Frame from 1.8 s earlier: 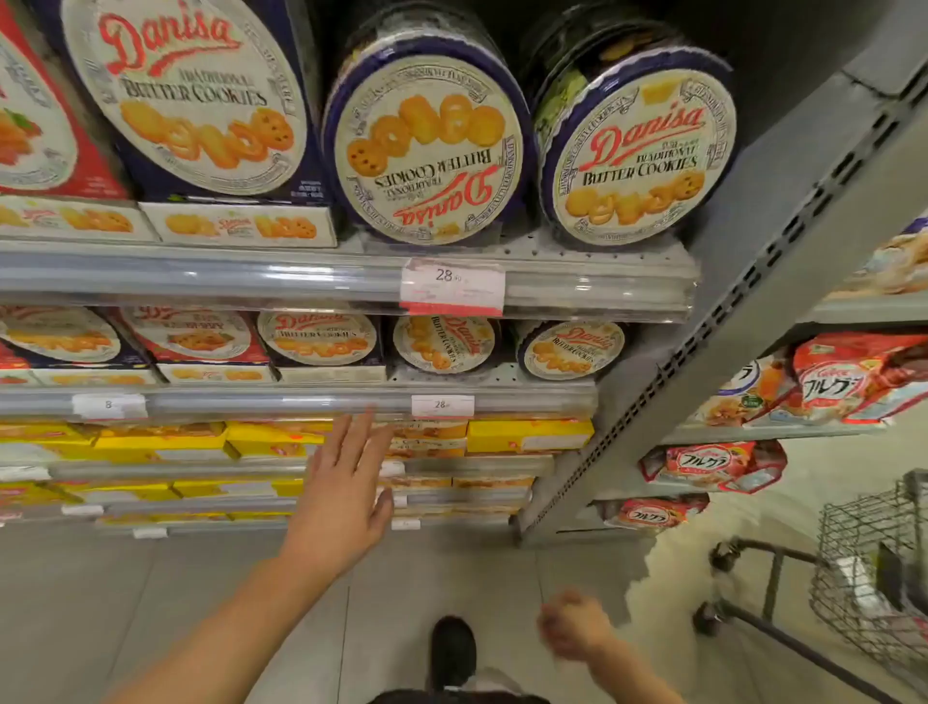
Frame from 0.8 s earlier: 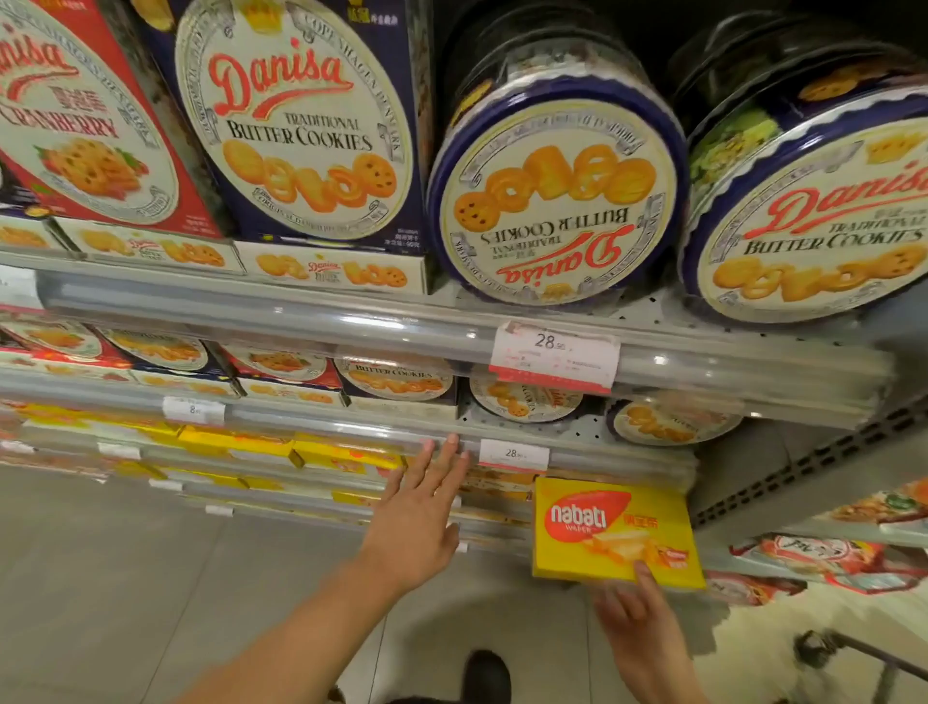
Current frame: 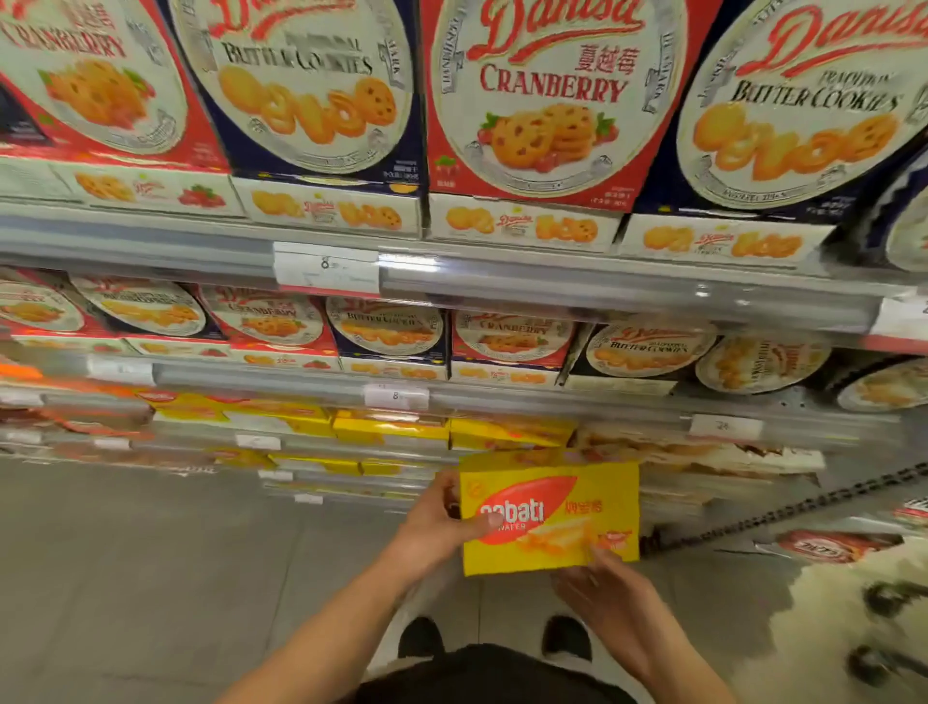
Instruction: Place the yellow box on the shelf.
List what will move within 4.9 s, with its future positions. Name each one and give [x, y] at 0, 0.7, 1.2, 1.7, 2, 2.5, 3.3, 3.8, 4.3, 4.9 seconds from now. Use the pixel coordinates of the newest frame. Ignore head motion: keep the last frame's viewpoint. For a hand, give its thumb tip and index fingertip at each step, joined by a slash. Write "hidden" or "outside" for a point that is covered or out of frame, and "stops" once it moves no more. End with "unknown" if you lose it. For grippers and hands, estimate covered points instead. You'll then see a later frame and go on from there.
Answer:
yellow Nabati wafer box: [550, 515] [509, 505] [545, 530] [547, 537] [543, 528] [448, 465] [405, 430] [391, 426] stops
white and brown biscuit box: hidden hidden hidden [383, 420] [374, 453] [295, 552] [354, 472] [343, 469] [345, 462] [353, 476]
left hand: [504, 523]/[478, 481] [405, 473]/[397, 417] [406, 453]/[393, 407] [383, 463]/[383, 421] [377, 485]/[383, 454] [298, 521]/[287, 460] [352, 485]/[349, 445] [337, 483]/[333, 447] [336, 482]/[334, 442] [351, 490]/[342, 457]
right hand: [586, 554]/[563, 528] [551, 535]/[572, 477] [587, 575]/[611, 509] [588, 582]/[613, 513] [581, 570]/[606, 510] [468, 495]/[502, 453] [418, 446]/[449, 415] [405, 437]/[431, 419] [425, 437]/[429, 416] [450, 459]/[465, 418]

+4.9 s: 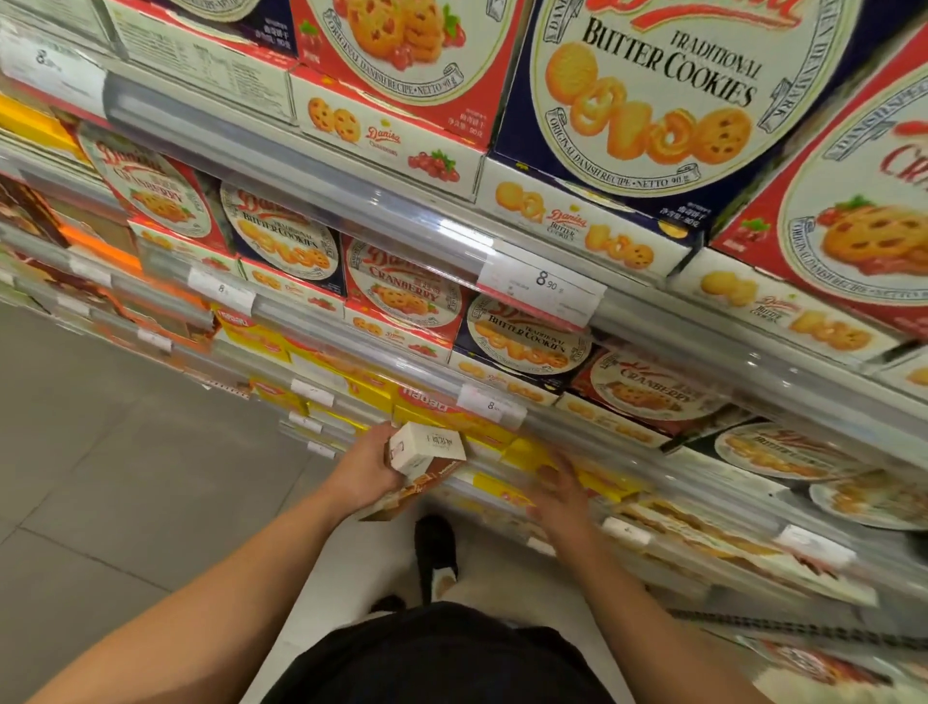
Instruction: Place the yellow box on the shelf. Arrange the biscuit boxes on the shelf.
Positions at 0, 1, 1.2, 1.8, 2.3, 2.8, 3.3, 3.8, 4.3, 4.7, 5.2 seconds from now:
white and brown biscuit box: [416, 467] outside [319, 677] [490, 548] [615, 585] [775, 625] [836, 612] [842, 595] [842, 586] stops
left hand: [410, 482]/[409, 445] outside [341, 674]/[321, 631] [503, 578]/[506, 515] [611, 580]/[595, 501] [783, 636]/[756, 608] [886, 659]/[853, 612] [915, 643]/[884, 604] [888, 630]/[877, 580] outside/[872, 577] [917, 649]/[855, 563]
right hand: [520, 484]/[543, 445] [603, 519]/[609, 487] [600, 508]/[605, 494] [587, 569]/[586, 528] [702, 645]/[731, 604] outside outside outside outside outside outside

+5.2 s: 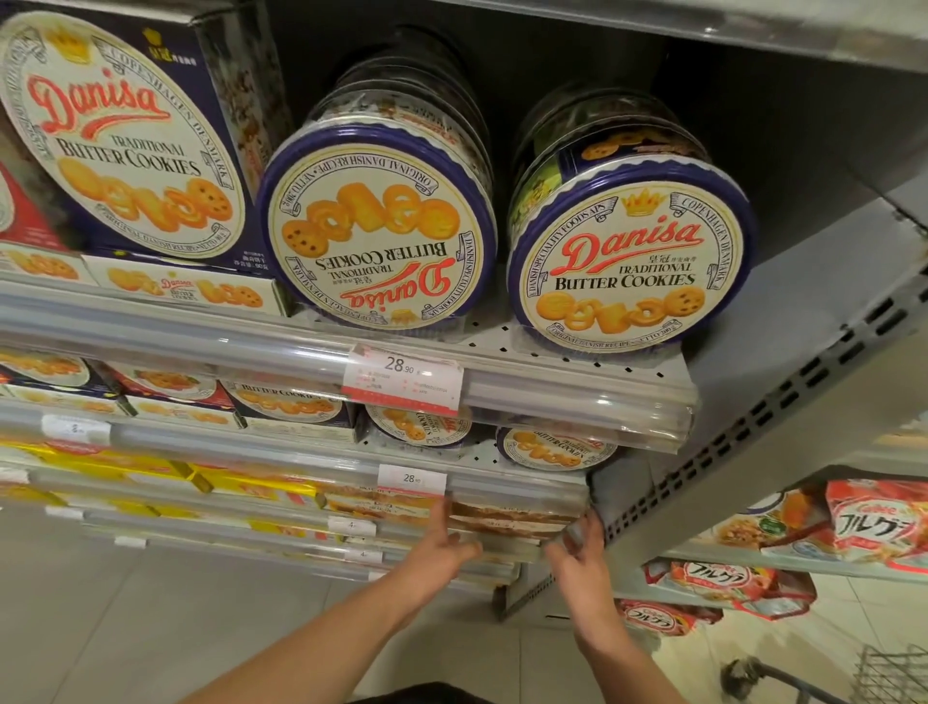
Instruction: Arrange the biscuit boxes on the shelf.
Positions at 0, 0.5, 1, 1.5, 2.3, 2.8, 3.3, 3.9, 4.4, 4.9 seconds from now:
left hand: [486, 546]/[461, 484] [483, 541]/[462, 486] [395, 571]/[401, 503] [393, 551]/[393, 485] [391, 565]/[391, 497] [314, 559]/[305, 492] [252, 530]/[224, 455] [197, 535]/[208, 458] outside [9, 517]/outside
right hand: [544, 542]/[584, 501] [545, 541]/[583, 504] [549, 545]/[589, 510] [547, 535]/[582, 504] [526, 578]/[532, 523] [457, 570]/[451, 497] [392, 556]/[424, 479] [223, 539]/[248, 460] [194, 509]/[231, 469] [52, 412]/[96, 344]

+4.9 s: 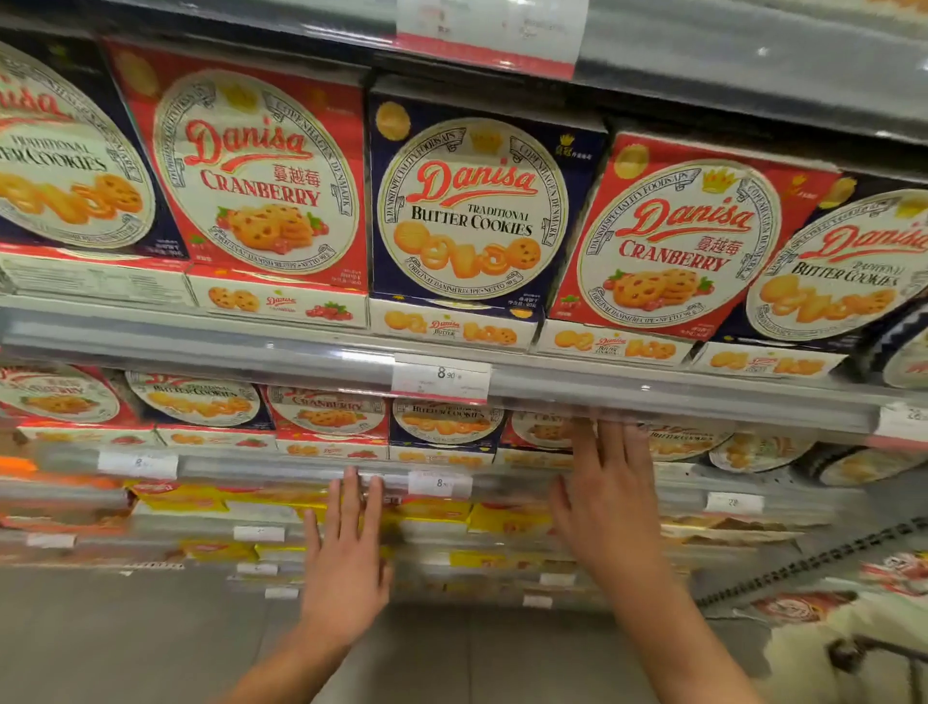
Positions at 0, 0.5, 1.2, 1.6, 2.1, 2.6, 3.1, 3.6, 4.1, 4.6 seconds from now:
red Danisa cranberry cookie box: [542, 435] [550, 435] [558, 444] [480, 598] [322, 631] [234, 622] [279, 604] [300, 606] [288, 623] [288, 637]
blue Danisa butter cookie box: [200, 406] [200, 406] [200, 406] [200, 406] [200, 406] [228, 404] [202, 390] [228, 391] [231, 390] [217, 400]
left hand: [385, 576]/[368, 484] [373, 585]/[363, 489] [376, 561]/[376, 492] [437, 642]/[406, 532] [277, 600]/[291, 575] [194, 437]/[182, 390] [208, 450]/[199, 408] [242, 426]/[232, 408] [224, 456]/[232, 400] [219, 466]/[225, 418]
right hand: [559, 474]/[581, 409] [567, 464]/[585, 415] [586, 494]/[584, 450] [510, 594]/[505, 552] [333, 606]/[343, 553] [218, 597]/[244, 556] [250, 579]/[290, 527] [278, 582]/[311, 529] [264, 603]/[299, 545] [265, 619]/[300, 556]

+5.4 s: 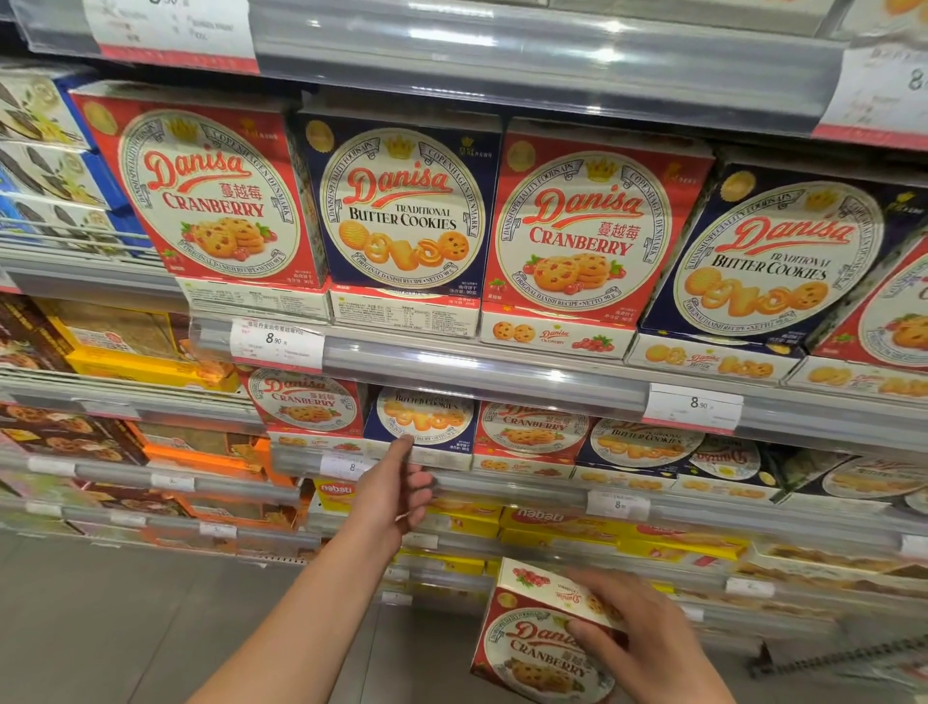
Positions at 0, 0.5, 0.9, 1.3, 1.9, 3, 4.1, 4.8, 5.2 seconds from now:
red Danisa cranberry cookie box: [548, 642] [521, 637] [503, 595] [450, 482] [403, 427] [416, 421] stops
blue Danisa butter cookie box: [422, 421] [402, 458] [357, 536] [371, 582] [372, 548] [372, 550] [389, 548] [383, 558] [378, 565]
left hand: [413, 437]/[423, 465] [376, 494]/[383, 508] [338, 548]/[331, 527] [378, 574]/[361, 552] [378, 560]/[351, 541] [362, 569]/[356, 540] [396, 565]/[386, 529] [389, 567]/[381, 537] [384, 568]/[376, 540]
right hand: [575, 632]/[556, 567] [528, 612]/[523, 560] [515, 589]/[513, 546] [473, 503]/[467, 457] [425, 456]/[425, 413] [479, 423]/[465, 389] [527, 445]/[538, 430] [515, 437]/[528, 432] [510, 441]/[525, 425]

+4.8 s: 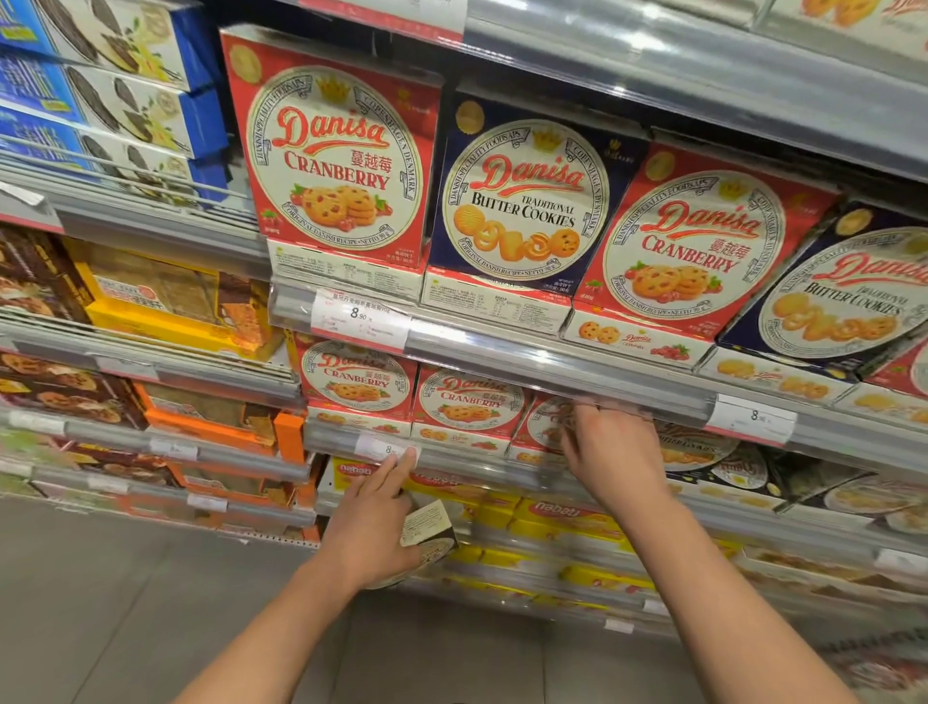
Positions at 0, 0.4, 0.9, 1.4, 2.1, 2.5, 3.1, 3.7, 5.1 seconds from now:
blue Danisa butter cookie box: [418, 540] [413, 546] [485, 555] [590, 562] [819, 541] [820, 515] [811, 485] [786, 477] [766, 480]
left hand: [430, 549]/[417, 519] [426, 550]/[412, 522] [472, 550]/[464, 539] [551, 545]/[556, 540] [743, 553]/[730, 511] [726, 504]/[722, 455] [711, 492]/[706, 455] stops
right hand: [569, 433]/[582, 428] [564, 436]/[581, 422] [568, 558]/[570, 530] [633, 575]/[639, 556] [863, 584]/[877, 536] [866, 565]/[884, 518] [850, 519]/[867, 482] [828, 494]/[837, 459] [819, 496]/[823, 482]

